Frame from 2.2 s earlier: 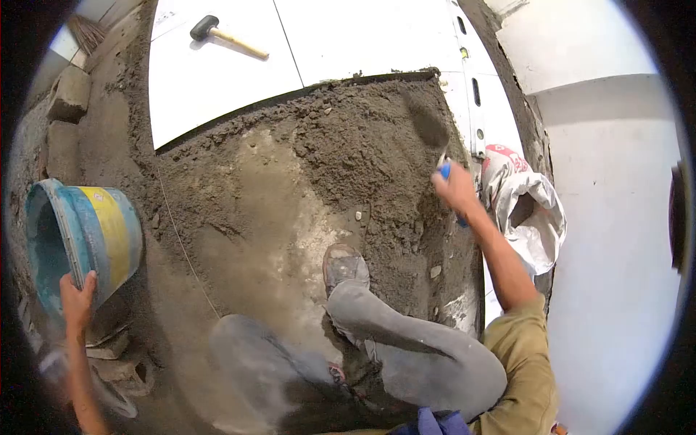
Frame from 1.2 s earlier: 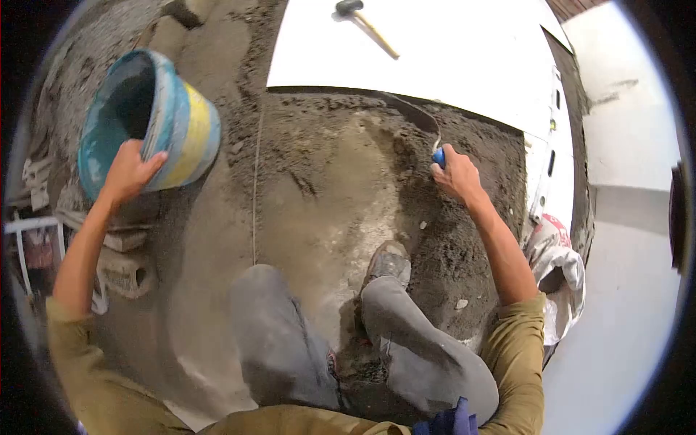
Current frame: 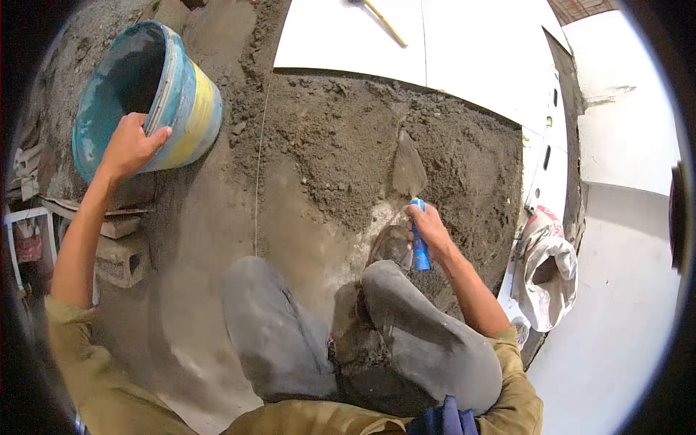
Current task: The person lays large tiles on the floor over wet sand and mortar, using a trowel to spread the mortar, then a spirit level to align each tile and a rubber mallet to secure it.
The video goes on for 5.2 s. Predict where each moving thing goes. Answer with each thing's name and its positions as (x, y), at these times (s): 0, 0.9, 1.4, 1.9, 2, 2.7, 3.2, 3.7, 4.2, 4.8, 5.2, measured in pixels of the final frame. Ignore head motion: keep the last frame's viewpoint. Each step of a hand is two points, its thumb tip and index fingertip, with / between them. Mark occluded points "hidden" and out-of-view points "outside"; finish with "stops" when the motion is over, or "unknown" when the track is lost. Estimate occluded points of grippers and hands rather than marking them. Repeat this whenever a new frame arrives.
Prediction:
trowel with blue handle: (413, 196) (336, 133) (401, 151) (343, 197) (305, 235) (302, 159) (311, 94) (331, 90) (354, 141) (360, 204) (306, 210)
blue bucket with yellow stripe: (147, 103) (136, 112) (130, 123) (128, 128) (127, 126) (126, 115) (127, 130) (131, 121) (147, 109) (126, 154) (122, 146)
right hand: (404, 209)/(406, 219) (337, 142)/(344, 156) (397, 161)/(406, 171) (348, 215)/(357, 216) (307, 248)/(311, 253) (293, 168)/(303, 177) (321, 112)/(327, 102) (351, 111)/(355, 100) (364, 170)/(373, 157) (337, 226)/(356, 221) (300, 229)/(314, 219)

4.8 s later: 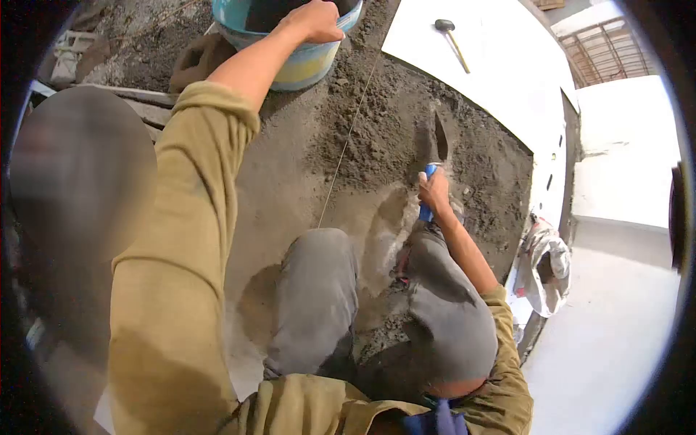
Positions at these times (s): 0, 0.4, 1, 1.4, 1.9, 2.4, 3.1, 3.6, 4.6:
trowel with blue handle: (437, 161) (402, 151) (416, 210) (432, 381) (428, 338) (447, 270) (434, 302) (402, 350) hidden
blue bucket with yellow stripe: (288, 33) (287, 25) (327, 33) (292, 27) (317, 35) (297, 29) (304, 38) (307, 38) hidden
left hand: (341, 35)/(328, 27) (337, 29)/(327, 23) (342, 34)/(328, 26) (320, 21)/(297, 11) (342, 33)/(324, 23) (319, 23)/(300, 8) (332, 23)/(313, 11) (337, 29)/(316, 22) unknown
right hand: (416, 174)/(428, 177) (393, 164)/(403, 161) (416, 237)/(422, 232) (427, 374)/(424, 377) (419, 332)/(416, 336) (437, 288)/(440, 286) (435, 319)/(438, 314) (411, 360)/(411, 356) unknown

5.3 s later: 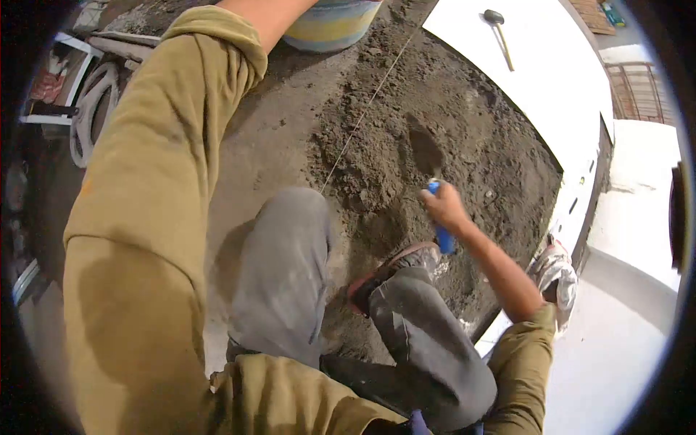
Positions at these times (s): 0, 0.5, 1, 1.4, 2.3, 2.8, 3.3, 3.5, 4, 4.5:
trowel with blue handle: hidden hidden (421, 146) (406, 148) (509, 231) (517, 259) (495, 214) (535, 221) (507, 163) (471, 170)
blue bucket with yellow stripe: hidden hidden (337, 7) outside outside outside outside outside outside outside

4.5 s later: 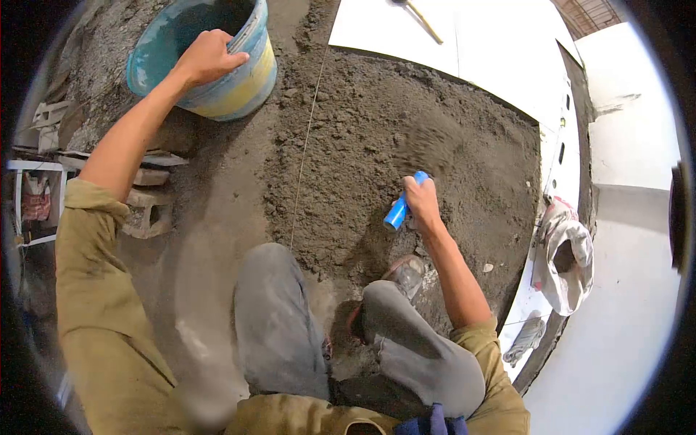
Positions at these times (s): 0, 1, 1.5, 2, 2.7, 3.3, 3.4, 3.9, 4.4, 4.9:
trowel with blue handle: (422, 174) (358, 274) (432, 212) (340, 245) (390, 248) (463, 244) (449, 265) (509, 226) (463, 261) (470, 258)
blue bucket with yellow stripe: (204, 59) (217, 90) (215, 76) (216, 97) (227, 64) (231, 64) (232, 65) (238, 63) (230, 64) (222, 60)
right hand: (408, 181)/(411, 191) (378, 292)/(386, 281) (439, 228)/(447, 228) (352, 249)/(365, 244) (406, 266)/(418, 261) (473, 264)/(479, 262) (465, 280)/(472, 277) (518, 240)/(521, 242) (472, 271)/(482, 270) (470, 255)/(462, 259)

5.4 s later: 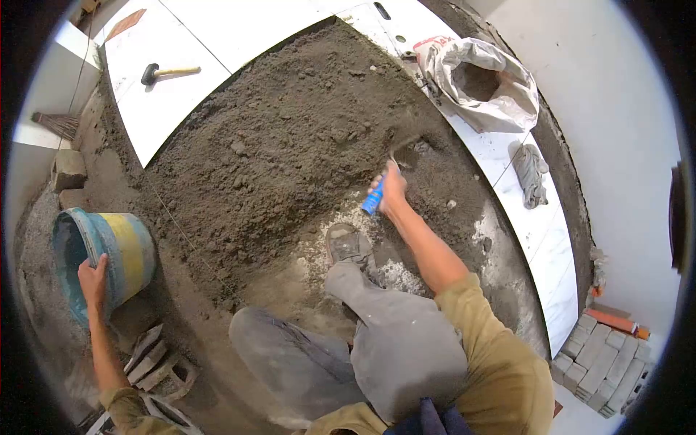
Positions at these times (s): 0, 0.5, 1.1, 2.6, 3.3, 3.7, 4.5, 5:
trowel with blue handle: (391, 169) (362, 133) (389, 186) (433, 207) (380, 244) (381, 297) (351, 291) (331, 287)
blue bucket with yellow stripe: (102, 263) (102, 261) (103, 260) (106, 259) (105, 264) (106, 264) (103, 272) (119, 292)
right hand: (389, 161)/(384, 173) (358, 129)/(355, 141) (385, 178)/(380, 192) (434, 201)/(425, 209) (378, 241)/(375, 252) (392, 290)/(393, 292) (468, 309)/(466, 313) (357, 291)/(348, 281)

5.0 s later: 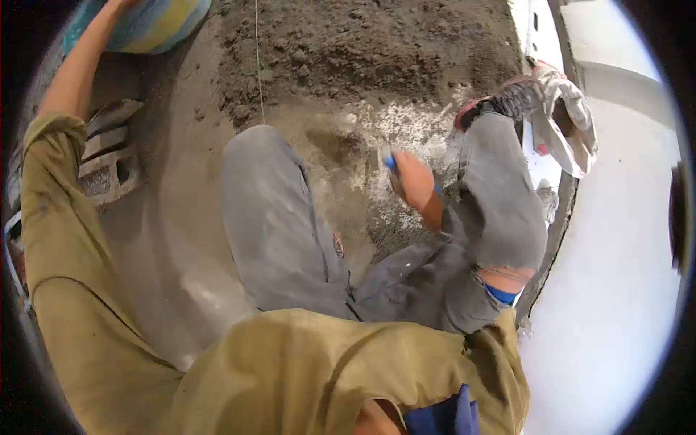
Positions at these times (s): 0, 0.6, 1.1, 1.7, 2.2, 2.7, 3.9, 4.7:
trowel with blue handle: (375, 156) (402, 134) (515, 179) (519, 135) (512, 137) (496, 90) (511, 103) (469, 121)
blue bucket with yellow stripe: (147, 20) (140, 15) outside outside outside outside outside outside
right hand: (398, 176)/(397, 161) (471, 230)/(474, 221) (493, 185)/(500, 189) (526, 124)/(527, 138) (513, 118)/(512, 130) (500, 71)/(495, 77) (517, 90)/(517, 99) (555, 151)/(549, 157)

